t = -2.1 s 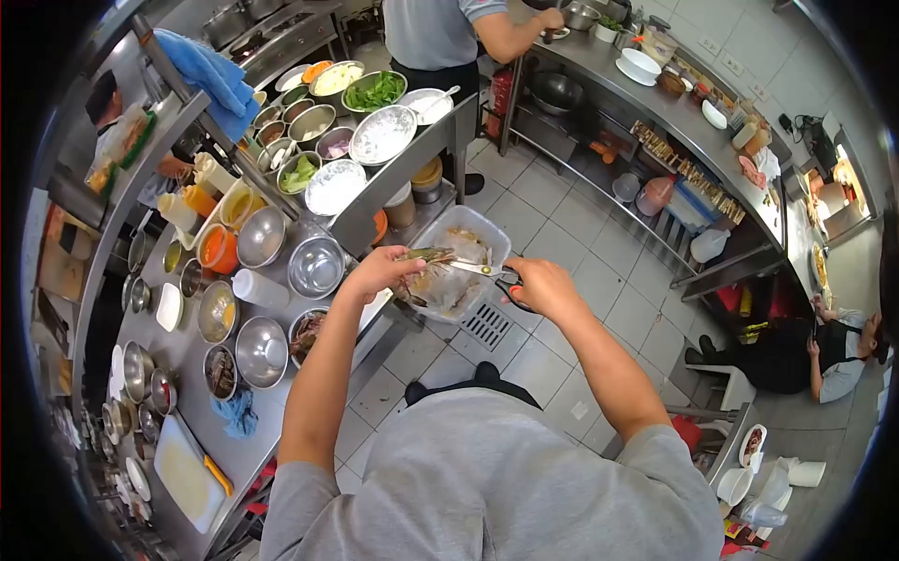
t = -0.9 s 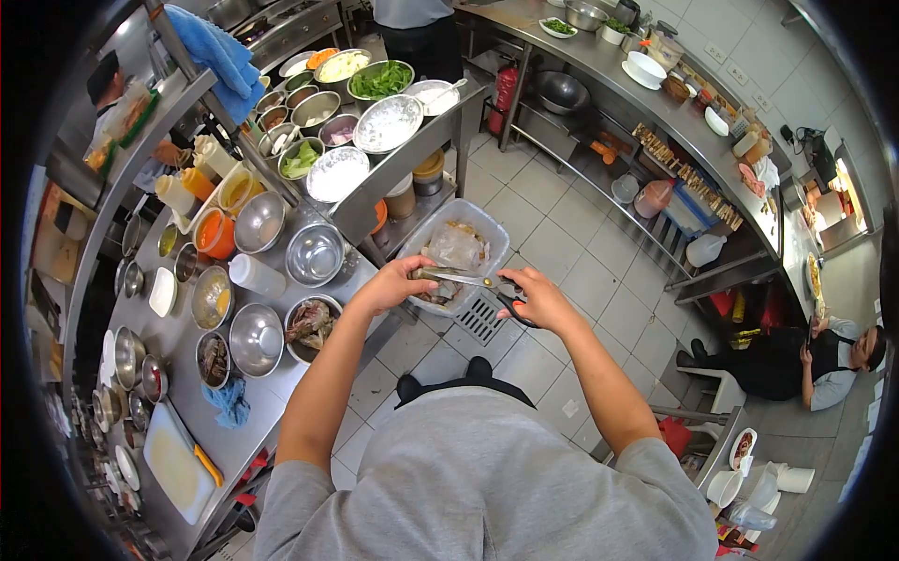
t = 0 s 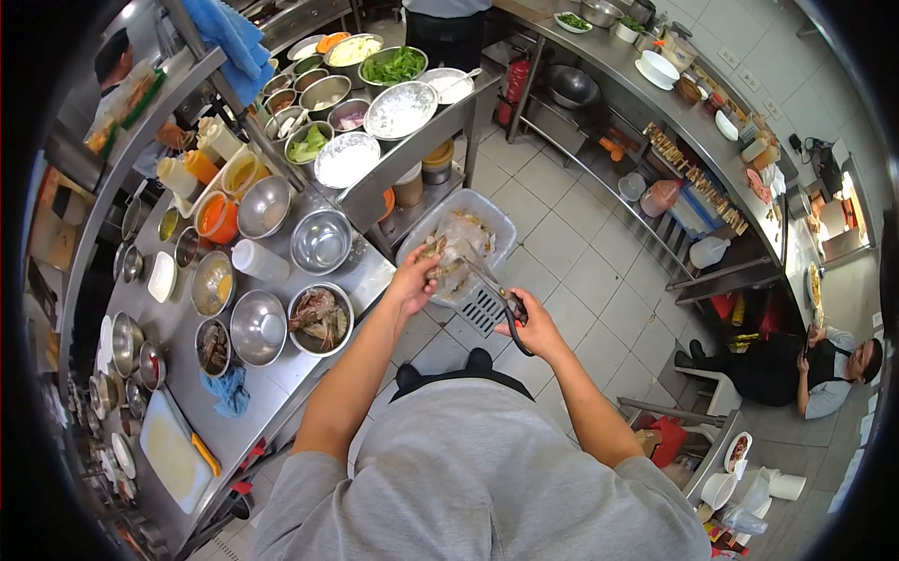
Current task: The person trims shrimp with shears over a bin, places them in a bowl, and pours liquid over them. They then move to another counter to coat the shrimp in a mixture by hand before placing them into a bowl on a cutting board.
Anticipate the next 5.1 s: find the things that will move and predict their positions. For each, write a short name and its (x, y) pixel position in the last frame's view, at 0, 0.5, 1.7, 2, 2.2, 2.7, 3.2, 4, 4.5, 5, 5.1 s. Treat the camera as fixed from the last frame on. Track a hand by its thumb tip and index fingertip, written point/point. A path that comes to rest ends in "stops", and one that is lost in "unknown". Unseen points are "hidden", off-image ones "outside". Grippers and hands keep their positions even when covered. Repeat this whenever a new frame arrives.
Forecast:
black-handled kitchen shears: (497, 290) (489, 287) (497, 310) (504, 297) (498, 291) (488, 289) (489, 306) (486, 297) (475, 300) (476, 308) (476, 309)
raw whole shrimp: (431, 252) (434, 251) (432, 261) (437, 260) (427, 265) (415, 271) (421, 289) (423, 269) (421, 273) (410, 283) (410, 286)
left hand: (440, 258)/(434, 249) (437, 258)/(434, 243) (443, 271)/(431, 257) (428, 271)/(422, 248) (425, 275)/(420, 263) (415, 279)/(415, 267) (417, 300)/(427, 281) (410, 265)/(417, 256) (415, 267)/(424, 259) (408, 286)/(416, 277) (408, 289)/(417, 279)
right hand: (495, 330)/(510, 294) (488, 326)/(500, 280) (489, 336)/(503, 312) (507, 334)/(519, 289) (512, 328)/(514, 278) (510, 327)/(504, 278) (511, 333)/(492, 318) (513, 332)/(478, 305) (507, 326)/(470, 316) (500, 342)/(473, 322) (499, 342)/(476, 325)

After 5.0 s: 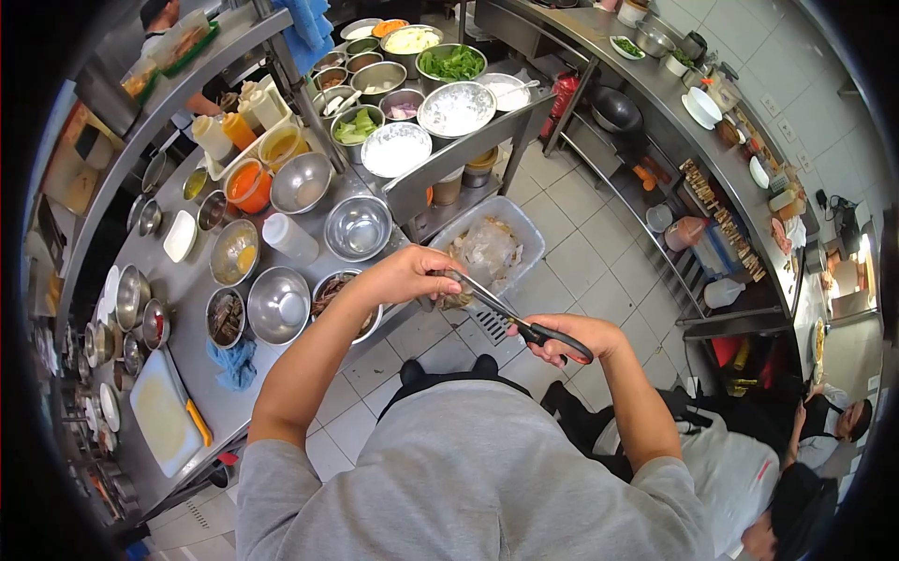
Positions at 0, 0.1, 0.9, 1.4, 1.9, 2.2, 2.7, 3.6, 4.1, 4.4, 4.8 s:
black-handled kitchen shears: (518, 321) (518, 323) (519, 331) (514, 328) (517, 321) (524, 327) (506, 266) (493, 251) (486, 240) (498, 274) (492, 308)
raw whole shrimp: (458, 288) (458, 290) (465, 298) (466, 300) (460, 283) (467, 284) (477, 287) (478, 266) (477, 291) (453, 287) (446, 258)
left hand: (456, 290)/(464, 282) (457, 294)/(465, 285) (464, 300)/(472, 292) (465, 308)/(474, 295) (455, 281)/(466, 271) (450, 301)/(453, 286) (471, 266)/(479, 266) (481, 265)/(486, 264) (476, 266)/(489, 263) (443, 265)/(450, 258) (453, 254)/(445, 243)
right hand: (539, 358)/(512, 334) (537, 358)/(515, 337) (553, 370)/(513, 343) (542, 363)/(510, 347) (533, 362)/(504, 335) (535, 361)/(521, 341) (491, 301)/(492, 262) (479, 278)/(495, 249) (477, 267)/(485, 245) (495, 309)/(503, 276) (504, 340)/(508, 308)

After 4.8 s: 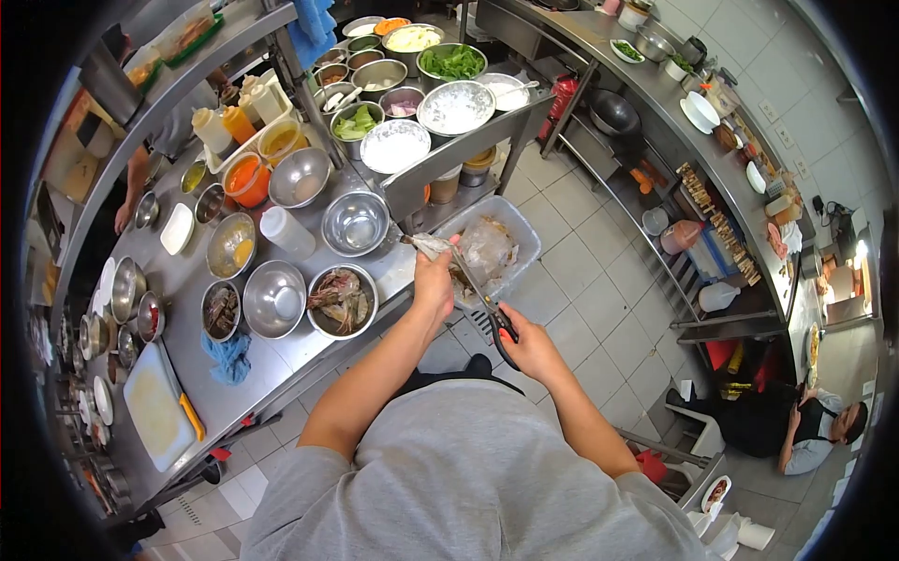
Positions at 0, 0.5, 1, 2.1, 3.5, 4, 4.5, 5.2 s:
black-handled kitchen shears: (487, 304) (500, 288) (484, 225) (486, 302) (493, 282) (486, 218) (489, 224) (512, 247)
raw whole shrimp: (442, 254) (443, 258) (461, 261) (434, 241) (428, 245) (446, 253) (450, 259) (350, 280)
left hand: (450, 251)/(442, 239) (441, 248)/(436, 238) (469, 264)/(469, 249) (434, 233)/(428, 225) (425, 234)/(416, 227) (457, 250)/(452, 240) (455, 256)/(455, 246) (360, 269)/(350, 265)
right hand: (499, 337)/(503, 305) (505, 322)/(513, 291) (484, 258)/(495, 224) (491, 333)/(492, 307) (482, 314)/(493, 287) (473, 255)/(495, 222) (472, 256)/(487, 224) (507, 267)/(513, 256)

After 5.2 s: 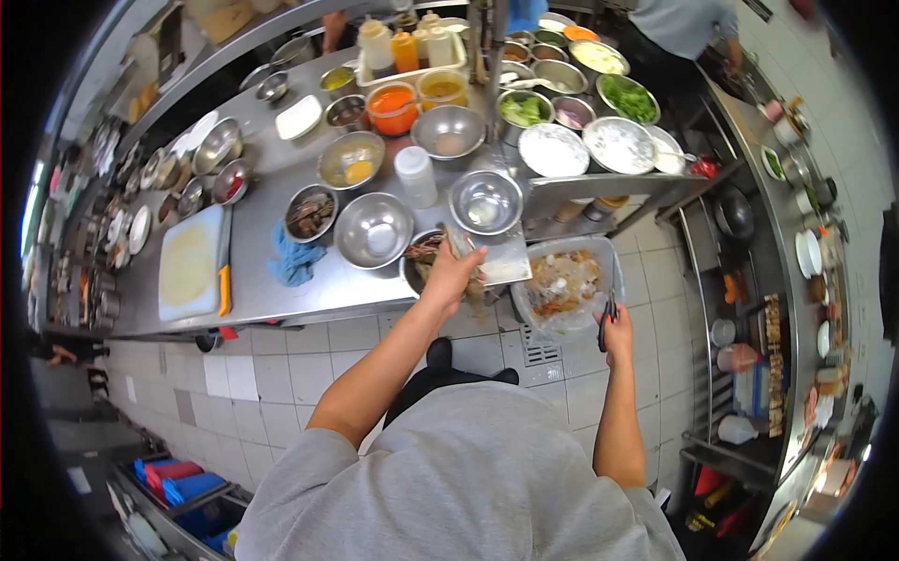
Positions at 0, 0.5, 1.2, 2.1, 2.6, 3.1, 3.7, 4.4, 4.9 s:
black-handled kitchen shears: (611, 297) (595, 313) (585, 348) (552, 278) (599, 314) (641, 339) (629, 324) stops
raw whole shrimp: hidden hidden (314, 205) (536, 273) (578, 314) (584, 269) (604, 272) (591, 278) (587, 289)
left hand: (480, 249)/(470, 240) (392, 231)/(385, 211) (317, 204)/(314, 191) (538, 280)/(542, 279) (565, 329)/(590, 290) (580, 281)/(576, 272) (599, 280)/(596, 266) (590, 289)/(592, 280) (590, 301)/(594, 292)
right hand: (598, 312)/(607, 305) (581, 327)/(593, 314) (573, 366)/(582, 355) (523, 308)/(552, 290) (578, 335)/(595, 315) (624, 356)/(642, 340) (625, 352)/(640, 332) (624, 356)/(645, 324) (617, 362)/(638, 328)

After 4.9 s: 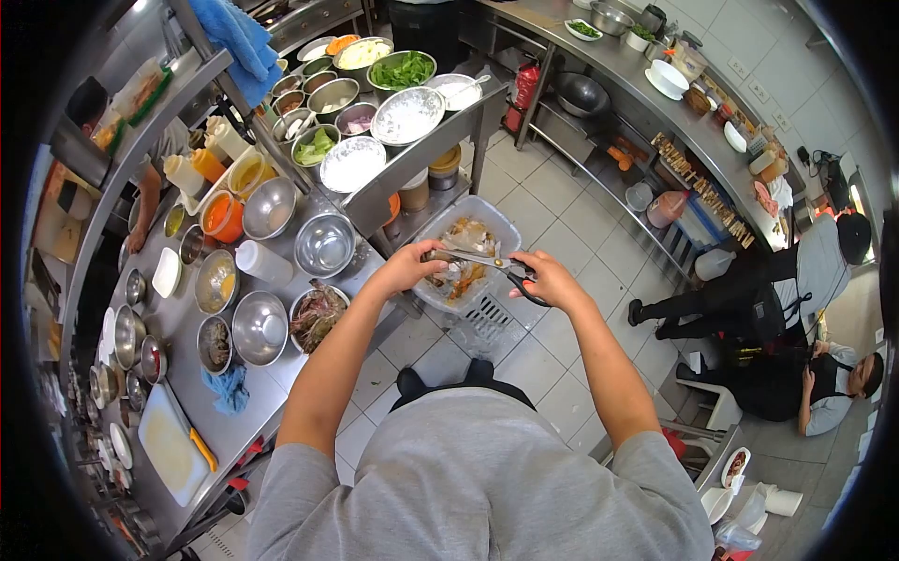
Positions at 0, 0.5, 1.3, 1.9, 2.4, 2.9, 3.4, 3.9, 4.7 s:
black-handled kitchen shears: (500, 264) (500, 301) (486, 297) (484, 303) (502, 309) (491, 293) (483, 290) (490, 304) (482, 312)
raw whole shrimp: (438, 258) (435, 309) (430, 259) (432, 266) (433, 258) (422, 264) (409, 266) (407, 270) (424, 291)
left hand: (447, 266)/(448, 256) (455, 286)/(455, 290) (438, 252)/(424, 245) (441, 260)/(433, 251) (442, 263)/(428, 248) (412, 268)/(414, 257) (406, 271)/(409, 261) (407, 275)/(411, 260) (415, 296)/(426, 276)
right hand: (511, 299)/(511, 257) (503, 325)/(506, 305) (481, 338)/(502, 292) (483, 343)/(498, 297) (496, 335)/(508, 317) (503, 333)/(510, 284) (504, 325)/(500, 280) (511, 333)/(491, 313) (504, 343)/(482, 329)

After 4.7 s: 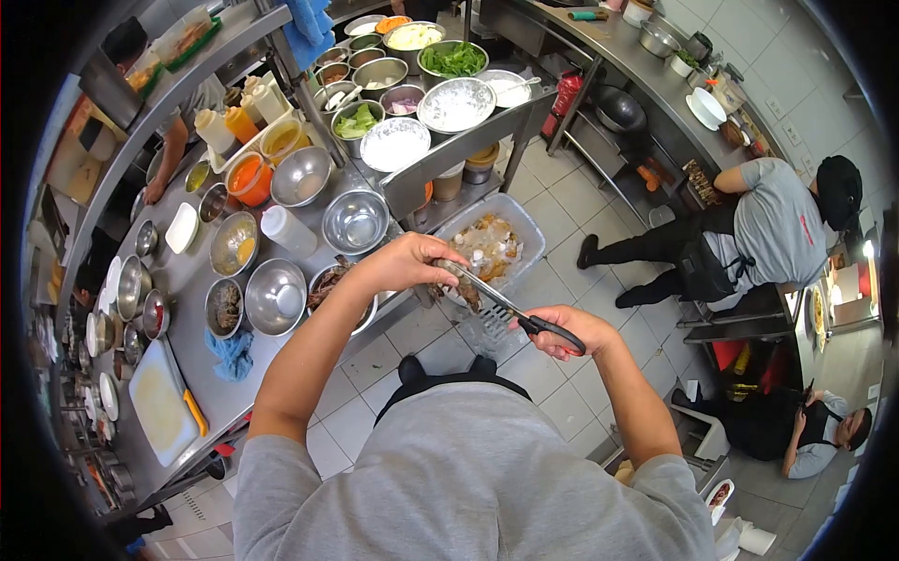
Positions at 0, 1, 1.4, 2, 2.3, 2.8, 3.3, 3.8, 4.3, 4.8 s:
black-handled kitchen shears: (515, 311) (507, 309) (513, 313) (515, 314) (508, 316) (503, 303) (511, 301) (479, 254) (483, 240) (489, 238)
raw whole shrimp: (464, 283) (458, 276) (452, 279) (451, 274) (457, 287) (443, 258) (426, 266) (458, 280) stops
left hand: (454, 287)/(467, 268) (454, 274)/(460, 267) (451, 284)/(462, 272) (447, 272)/(457, 265) (457, 291)/(467, 285) (440, 261)/(453, 251) (430, 273)/(432, 264) (457, 247)/(467, 246) (455, 255)/(464, 254) (459, 268)/(462, 258)
right hand: (534, 345)/(513, 328) (540, 354)/(501, 323) (527, 350)/(507, 326) (546, 355)/(507, 326) (542, 357)/(502, 332) (514, 342)/(490, 314) (516, 337)/(508, 317) (462, 282)/(469, 248) (458, 265)/(472, 239) (465, 261)/(480, 239)

